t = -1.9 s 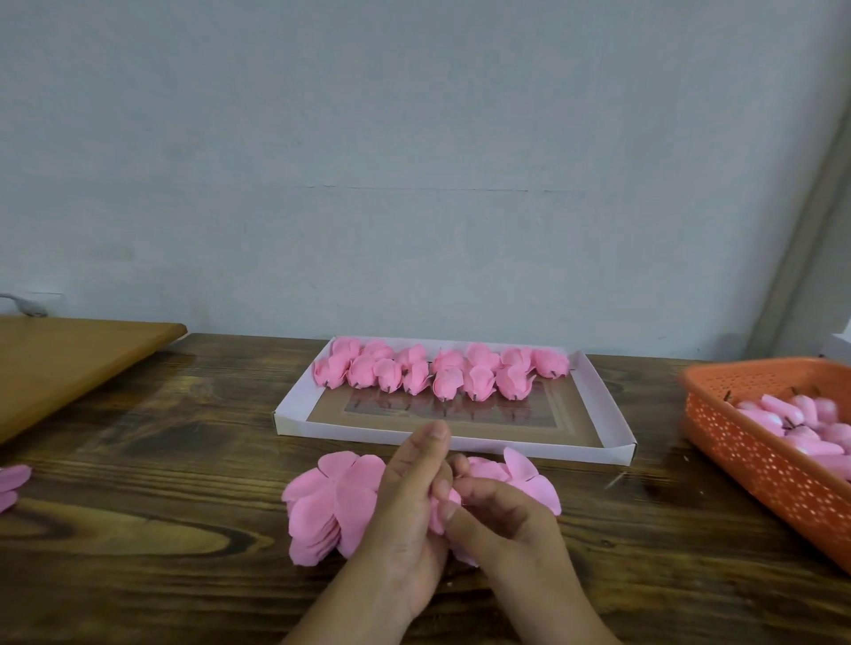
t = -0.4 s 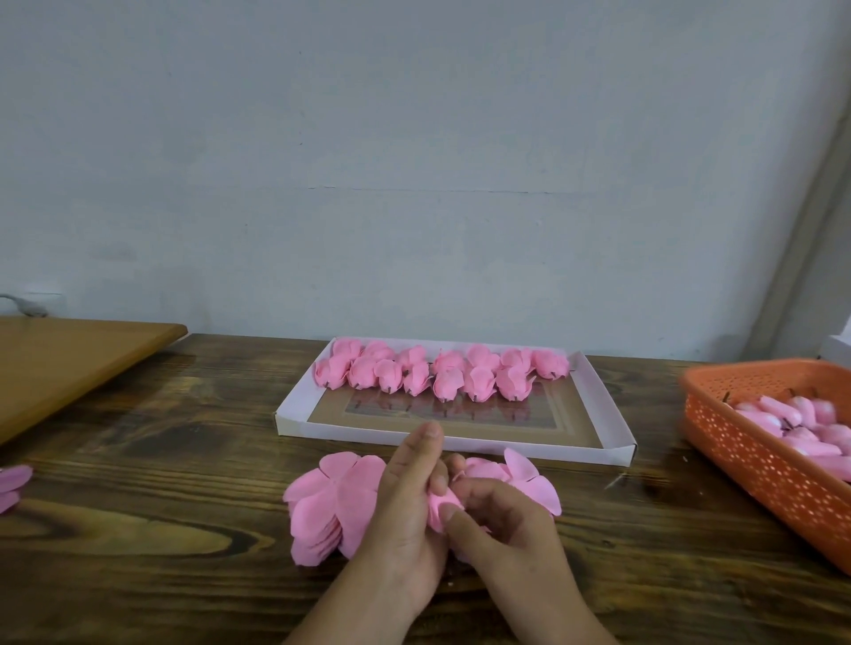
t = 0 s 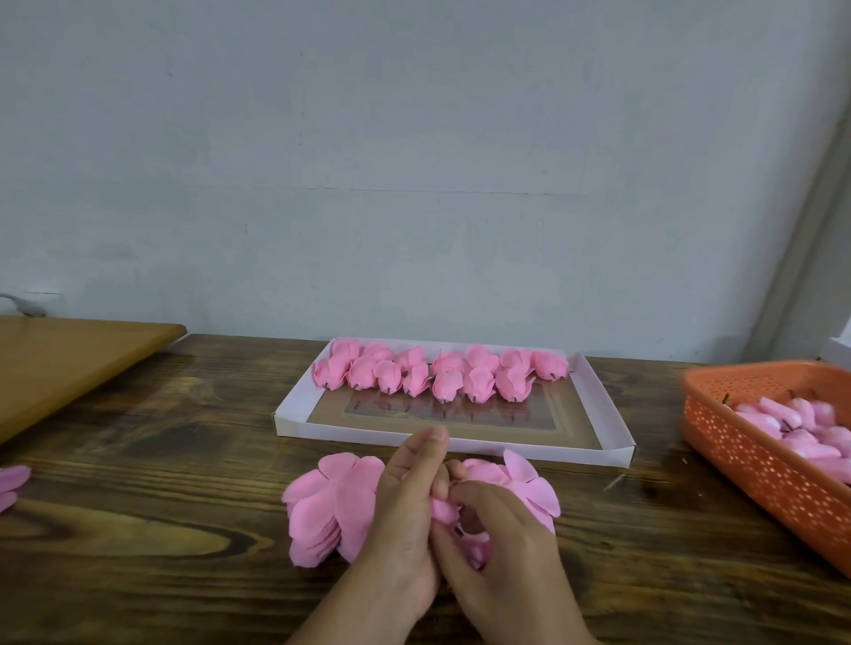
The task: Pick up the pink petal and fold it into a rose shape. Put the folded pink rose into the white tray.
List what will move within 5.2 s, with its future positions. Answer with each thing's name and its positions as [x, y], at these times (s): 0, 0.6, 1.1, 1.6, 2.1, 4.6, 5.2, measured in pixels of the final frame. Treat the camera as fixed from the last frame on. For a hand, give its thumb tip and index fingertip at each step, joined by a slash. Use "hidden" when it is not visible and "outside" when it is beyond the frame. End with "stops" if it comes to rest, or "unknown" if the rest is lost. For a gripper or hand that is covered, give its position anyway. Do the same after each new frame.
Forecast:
folded pink rose: [444, 511] [452, 515] [457, 510] [497, 441] [560, 372] [548, 388] [548, 388]
pink petal sheet: [512, 481] [512, 481] [512, 481] [512, 481] [512, 481] [512, 481] [500, 502]
left hand: [449, 435]/[444, 466] [455, 437]/[451, 465] [451, 431]/[457, 457] [421, 420]/[432, 410] [454, 464]/[461, 428] unknown
right hand: [438, 525]/[439, 502] [437, 524]/[439, 505] [437, 517]/[426, 513] [495, 455]/[486, 444] [567, 383]/[568, 396] unknown

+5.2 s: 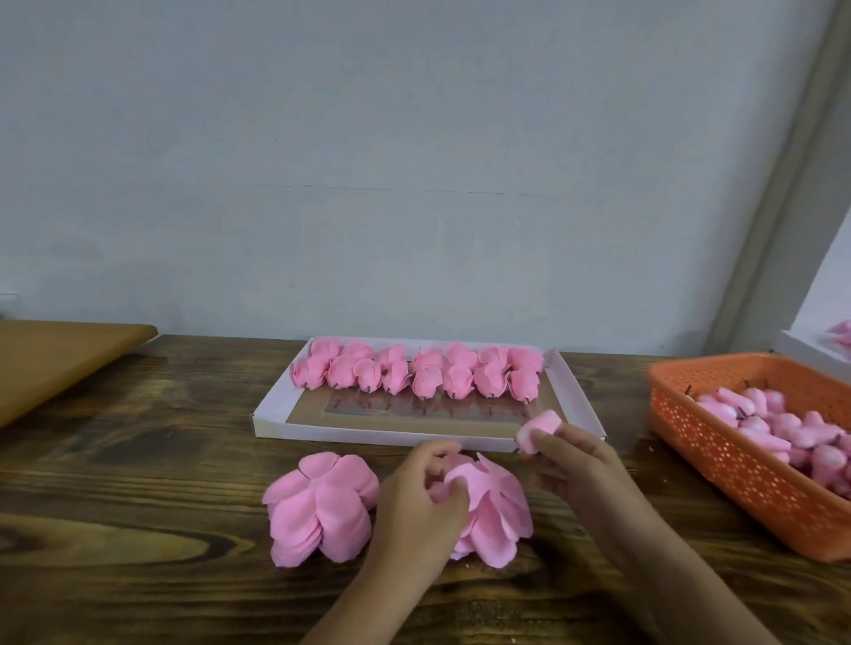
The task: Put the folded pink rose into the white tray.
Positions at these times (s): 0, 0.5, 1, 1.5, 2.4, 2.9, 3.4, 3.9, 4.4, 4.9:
pink rosebud core with stem: [539, 431] [517, 447] [499, 460] [501, 461] [489, 475] [505, 463] [500, 474] [497, 472] [491, 469] [493, 465]
pink petal sheet: [479, 495] [472, 488] [469, 488] [470, 487] [468, 493] [479, 475] [473, 470] [468, 463] [473, 466] [471, 472]
left hand: [459, 482]/[473, 453] [442, 461]/[439, 427] [445, 463]/[448, 429] [455, 463]/[448, 418] [451, 462]/[425, 420] [458, 437]/[469, 449] [443, 432]/[494, 454] [465, 426]/[490, 434] [486, 456]/[506, 487] [491, 465]/[508, 476]
right hand: [526, 434]/[512, 444] [509, 448]/[490, 450] [490, 465]/[471, 460] [494, 462]/[469, 458] [476, 492]/[468, 464] [490, 483]/[491, 445] [497, 486]/[488, 450] [492, 495]/[485, 455] [481, 484]/[472, 450] [481, 486]/[483, 459]

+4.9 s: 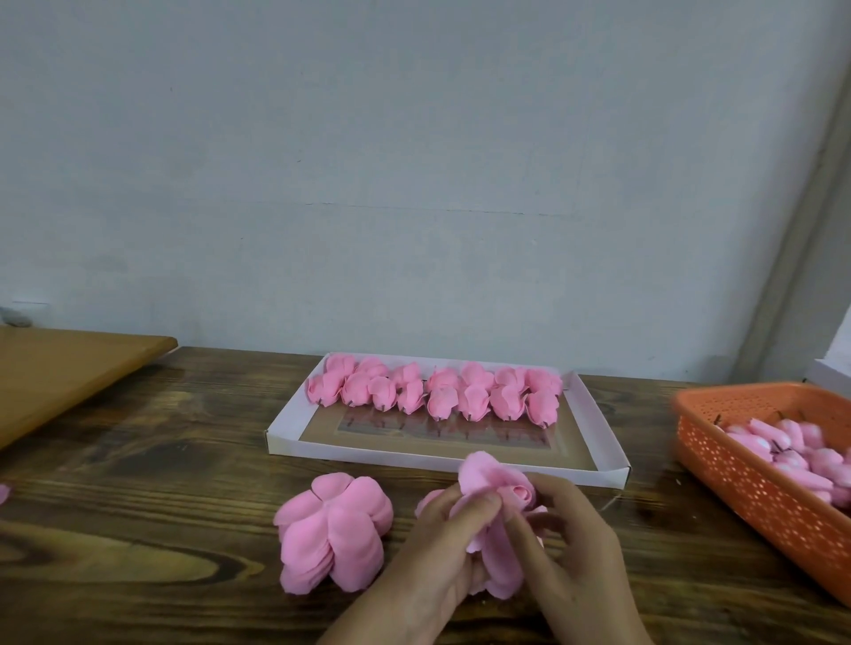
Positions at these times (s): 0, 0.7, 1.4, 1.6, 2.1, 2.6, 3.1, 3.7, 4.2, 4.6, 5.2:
pink rosebud core with stem: [513, 495] [504, 495] [517, 492] [520, 492] [525, 489] [529, 482] [506, 498] [525, 487] [505, 497] [515, 490] [514, 489]
pink petal sheet: [492, 504] [491, 510] [501, 523] [504, 520] [506, 519] [507, 510] [500, 521] [507, 512] [496, 518] [507, 514] [507, 523]
left hand: [511, 495]/[529, 508] [486, 487]/[506, 490] [483, 487]/[519, 516] [497, 498]/[516, 489] [522, 507]/[527, 485] [486, 511]/[494, 482] [479, 491]/[490, 472] [490, 517]/[464, 453] [488, 494]/[450, 460] [479, 507]/[477, 463] [506, 509]/[502, 488]
right hand: [500, 517]/[503, 488] [499, 517]/[492, 490] [499, 506]/[503, 493] [500, 511]/[515, 505] [492, 525]/[504, 489] [518, 504]/[509, 471] [499, 521]/[489, 483] [514, 507]/[510, 469] [500, 516]/[488, 485] [514, 507]/[497, 477] [507, 518]/[498, 493]

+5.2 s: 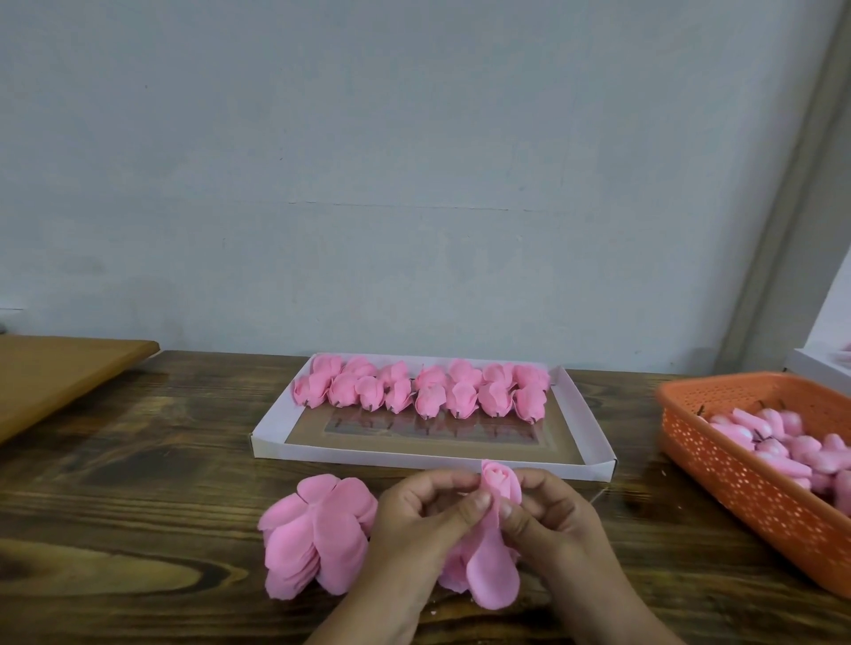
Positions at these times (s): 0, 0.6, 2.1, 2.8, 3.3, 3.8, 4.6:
pink rosebud core with stem: [500, 485] [488, 493] [485, 499] [499, 492] [491, 487] [460, 462] [488, 491]
pink petal sheet: [493, 520] [492, 513] [494, 508] [500, 497] [491, 491] [473, 471] [491, 504]
left hand: [491, 506]/[488, 485] [496, 490]/[507, 485] [491, 486]/[506, 485] [493, 492]/[513, 484] [500, 492]/[505, 480] [468, 473]/[467, 452] [508, 508]/[474, 449]
right hand: [493, 515]/[484, 490] [492, 515]/[477, 490] [496, 493]/[493, 502] [511, 487]/[490, 474] [492, 480]/[486, 476] [493, 510]/[493, 489] [494, 505]/[510, 467]

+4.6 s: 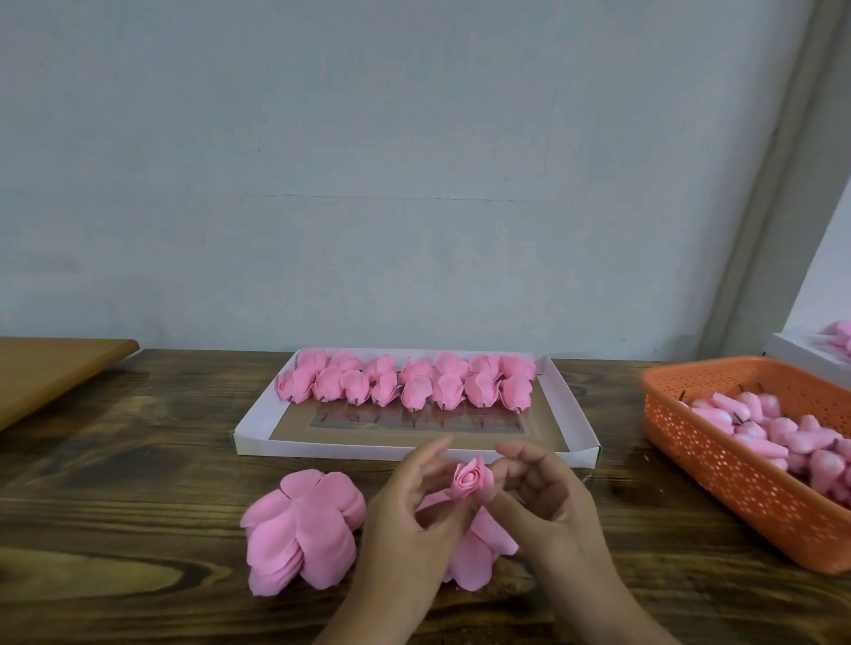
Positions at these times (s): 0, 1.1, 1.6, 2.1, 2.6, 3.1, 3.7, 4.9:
pink rosebud core with stem: [471, 480] [488, 472] [483, 484] [488, 497] [494, 498] [490, 510] [486, 499] [420, 501]
pink petal sheet: [473, 492] [477, 489] [476, 495] [481, 505] [484, 505] [483, 514] [481, 505] [426, 505]
left hand: [490, 495]/[456, 438] [467, 504]/[469, 442] [471, 495]/[474, 467] [488, 508]/[478, 498] [476, 499]/[476, 493] [465, 489]/[478, 492] [463, 480]/[487, 482] [423, 441]/[456, 477]
right hand: [477, 494]/[493, 455] [479, 492]/[474, 465] [475, 502]/[469, 465] [475, 505]/[462, 482] [486, 511]/[469, 489] [480, 515]/[460, 497] [483, 526]/[473, 467] [440, 541]/[457, 496]

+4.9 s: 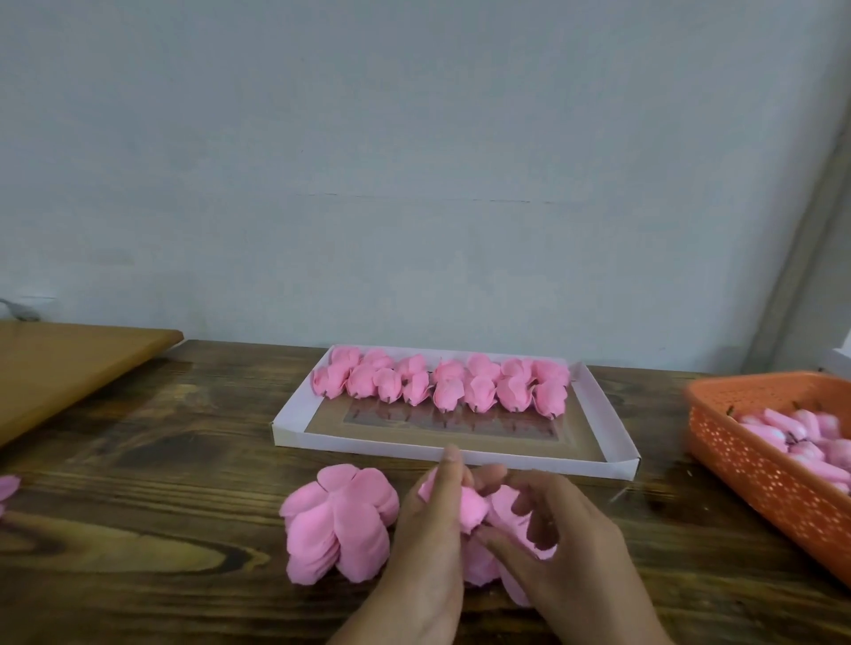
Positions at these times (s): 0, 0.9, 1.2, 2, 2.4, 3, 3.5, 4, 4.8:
pink rosebud core with stem: [457, 503] [458, 519] [457, 527] [420, 496] [433, 497] [453, 507] [459, 514] [462, 515] [441, 504]
pink petal sheet: [463, 507] [462, 524] [459, 528] [422, 497] [436, 498] [457, 508] [463, 516] [464, 516] [444, 504]
pink petal sheet: [507, 528] [507, 528] [507, 528] [497, 531] [486, 532] [491, 541] [484, 565] [485, 556] [482, 530]
left hand: [462, 443]/[493, 481] [465, 446]/[479, 512] [460, 445]/[447, 509] [406, 430]/[412, 471] [409, 420]/[451, 473] [446, 430]/[487, 473] [460, 444]/[500, 483] [449, 438]/[498, 478] [416, 425]/[472, 450]
right hand: [476, 544]/[495, 501] [472, 552]/[461, 559] [460, 555]/[476, 520] [516, 532]/[518, 521] [502, 513]/[513, 533] [499, 512]/[500, 535] [486, 515]/[478, 539] [492, 557]/[480, 559] [520, 553]/[467, 532]

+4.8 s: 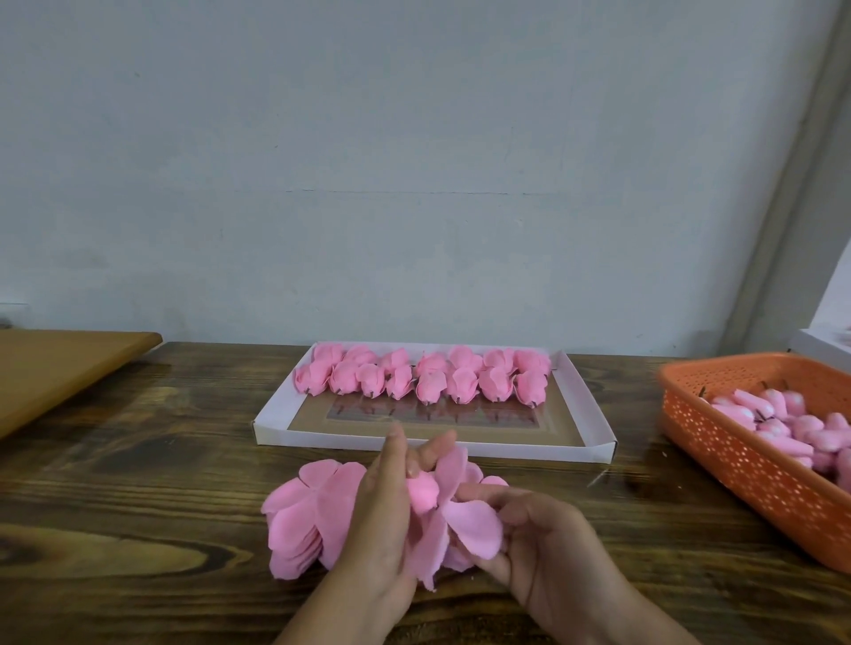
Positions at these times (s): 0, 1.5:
left hand: [393, 417]/[450, 440] [444, 428]/[488, 427]
right hand: [492, 536]/[444, 519] [447, 537]/[440, 512]

